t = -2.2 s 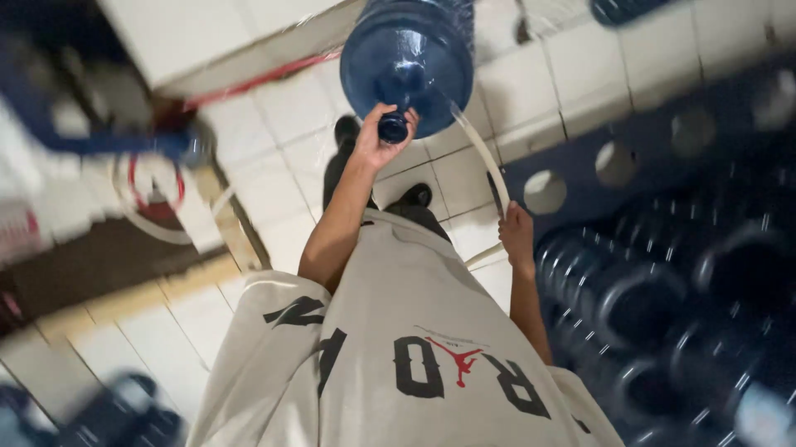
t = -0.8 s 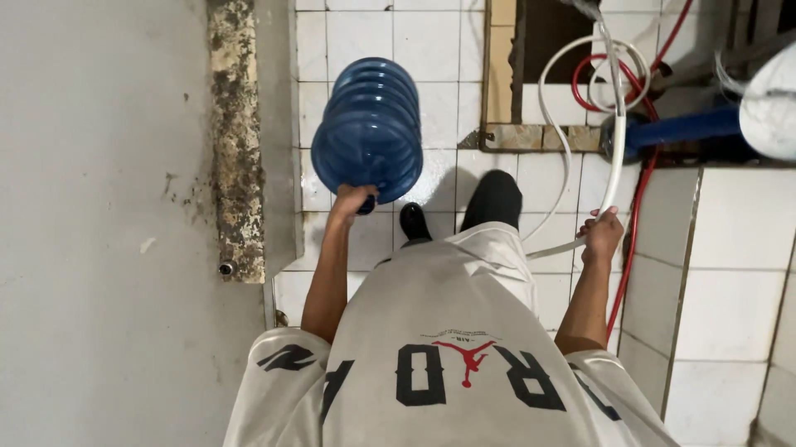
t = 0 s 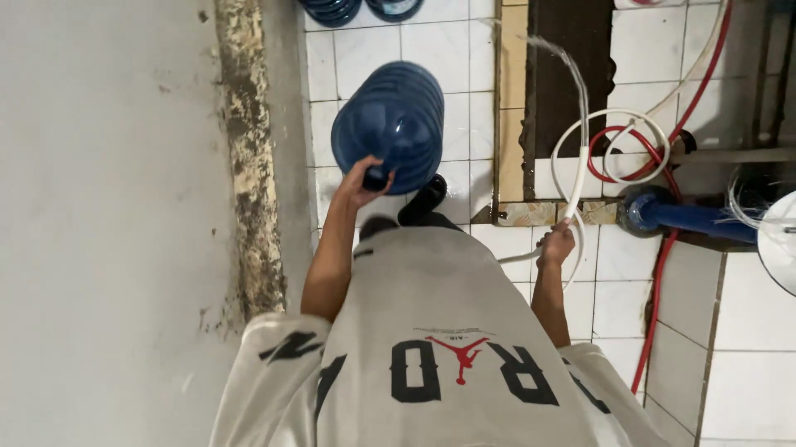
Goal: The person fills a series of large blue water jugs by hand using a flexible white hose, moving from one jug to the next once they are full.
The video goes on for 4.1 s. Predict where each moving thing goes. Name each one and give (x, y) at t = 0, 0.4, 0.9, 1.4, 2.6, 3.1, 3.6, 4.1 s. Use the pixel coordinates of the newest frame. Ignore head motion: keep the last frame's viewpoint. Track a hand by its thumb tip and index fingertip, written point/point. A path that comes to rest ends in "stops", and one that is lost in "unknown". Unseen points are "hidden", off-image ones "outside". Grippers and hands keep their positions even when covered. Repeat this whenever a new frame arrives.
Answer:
white flexible hose: (573, 205) (589, 178) (573, 122) (526, 101) (535, 247) (495, 434) outside outside
large blue water jug: (388, 128) (444, 25) outside outside outside outside hidden hidden
left hand: (381, 160)/(385, 164) (442, 20)/(445, 37) outside outside (584, 137)/(581, 144) (613, 183)/(604, 189) (670, 287)/(659, 291) outside
right hand: (571, 215)/(552, 226) (581, 187)/(559, 199) (573, 121)/(551, 137) (537, 95)/(518, 120) (519, 249)/(501, 238) (486, 431)/(477, 405) outside outside

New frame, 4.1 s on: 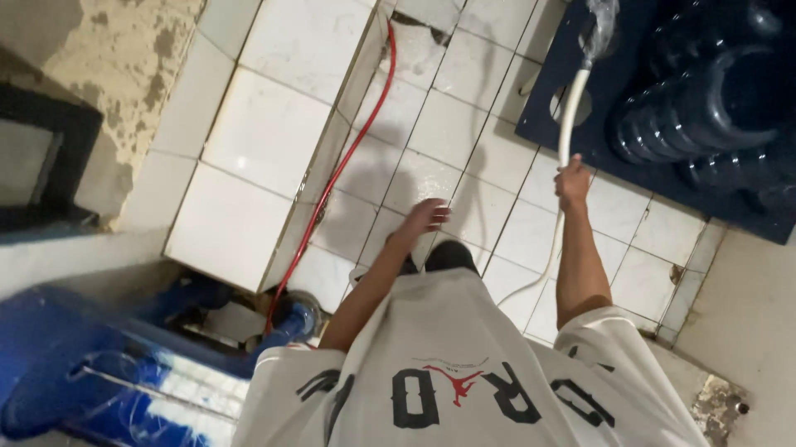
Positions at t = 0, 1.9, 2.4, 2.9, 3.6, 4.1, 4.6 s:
white flexible hose: (565, 143) outside outside outside outside outside outside
left hand: (436, 203)/(443, 205) outside outside unknown
right hand: (578, 148)/(558, 168) outside outside outside outside (547, 1)/(520, 23) outside

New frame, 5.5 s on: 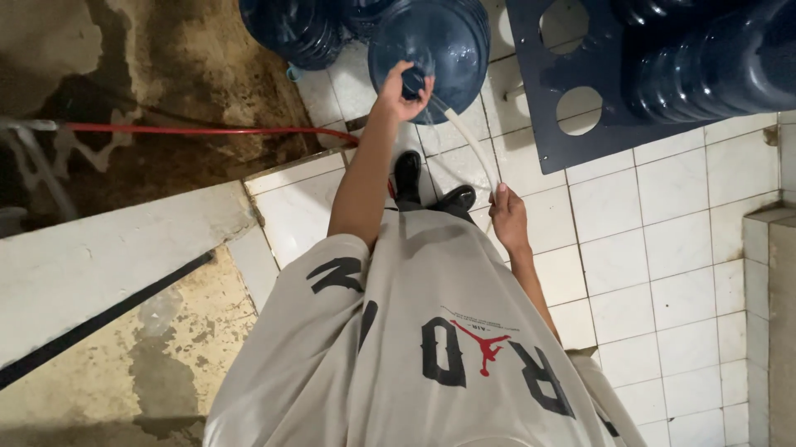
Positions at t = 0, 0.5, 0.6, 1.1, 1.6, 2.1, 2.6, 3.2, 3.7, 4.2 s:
white flexible hose: (490, 174) (516, 151) (515, 150) (494, 150) (468, 163) (588, 222) (611, 387) (576, 442) outside outside
large blue water jug: (429, 57) (387, 61) (377, 69) (377, 86) (416, 65) (393, 30) (529, 108) (785, 287) outside outside
left hand: (409, 63)/(424, 78) (390, 86)/(378, 85) (378, 93)/(364, 90) (398, 74)/(389, 60) (384, 31)/(372, 40) (413, 25)/outside (539, 108)/(546, 79) outside outside outside
right hand: (504, 183)/(491, 205) (528, 163)/(511, 185) (527, 158)/(511, 180) (507, 159)/(493, 183) (482, 170)/(472, 191) (596, 237)/(570, 248) (609, 399)/(591, 382) outside/(567, 427) outside/(606, 439) outside

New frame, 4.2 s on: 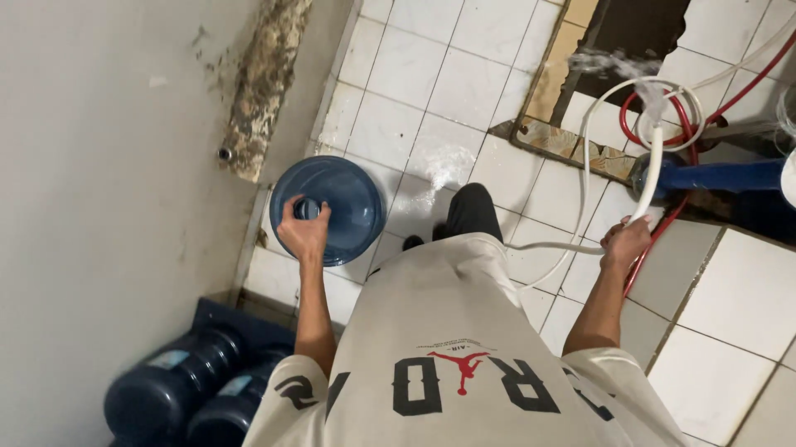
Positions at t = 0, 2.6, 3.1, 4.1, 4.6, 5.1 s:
white flexible hose: (644, 201) outside outside outside outside (658, 86)
large blue water jug: (327, 210) outside outside outside outside outside
left hand: (324, 203)/(303, 198) outside outside outside outside (574, 45)/(597, 50)
right hand: (651, 215)/(625, 221) outside outside outside outside (641, 92)/(631, 73)

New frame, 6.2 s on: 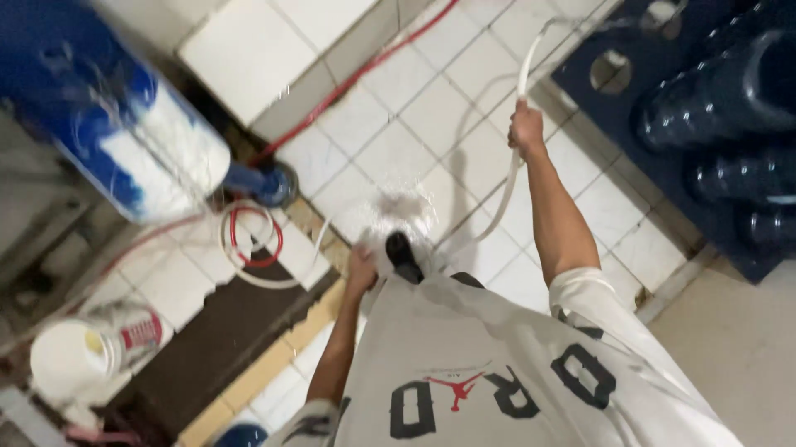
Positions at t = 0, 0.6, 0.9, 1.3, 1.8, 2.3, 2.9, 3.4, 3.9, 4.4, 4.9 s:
white flexible hose: (522, 89) (616, 6) outside outside outside outside outside outside outside outside outside
left hand: (377, 246)/(369, 240) (395, 124)/(383, 126) (416, 100)/(402, 104) (426, 100)/(416, 116) outside outside outside outside outside outside outside
right hand: (524, 97)/(514, 121) (608, 10)/(601, 29) outside outside outside outside outside outside outside outside outside

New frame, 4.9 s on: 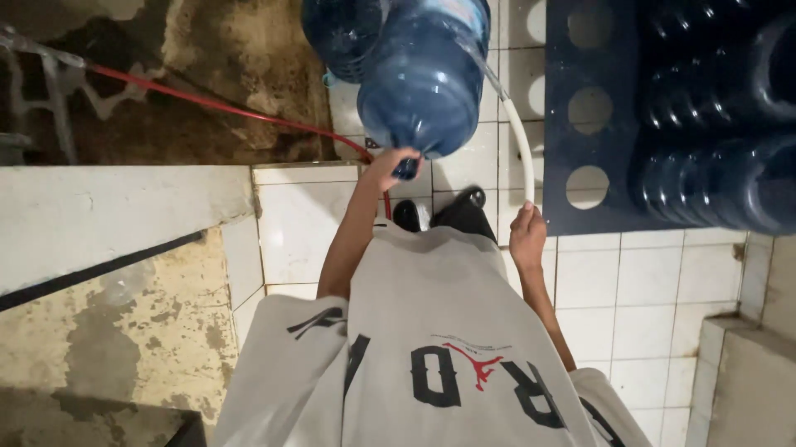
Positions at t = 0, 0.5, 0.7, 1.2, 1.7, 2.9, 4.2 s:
white flexible hose: (530, 189) (535, 258) (547, 282) (575, 286) (656, 400) outside outside
large blue water jug: (423, 77) (458, 77) (455, 91) (439, 140) (450, 185) (645, 338) outside
left hand: (416, 154)/(420, 159) (480, 118)/(484, 118) (499, 138)/(497, 136) (452, 235)/(433, 222) (456, 245)/(452, 246) (741, 407)/(753, 402) outside
right hand: (530, 203)/(517, 223) (538, 274)/(521, 287) (553, 299)/(536, 309) (578, 302)/(561, 312) (645, 410)/(614, 407) outside outside

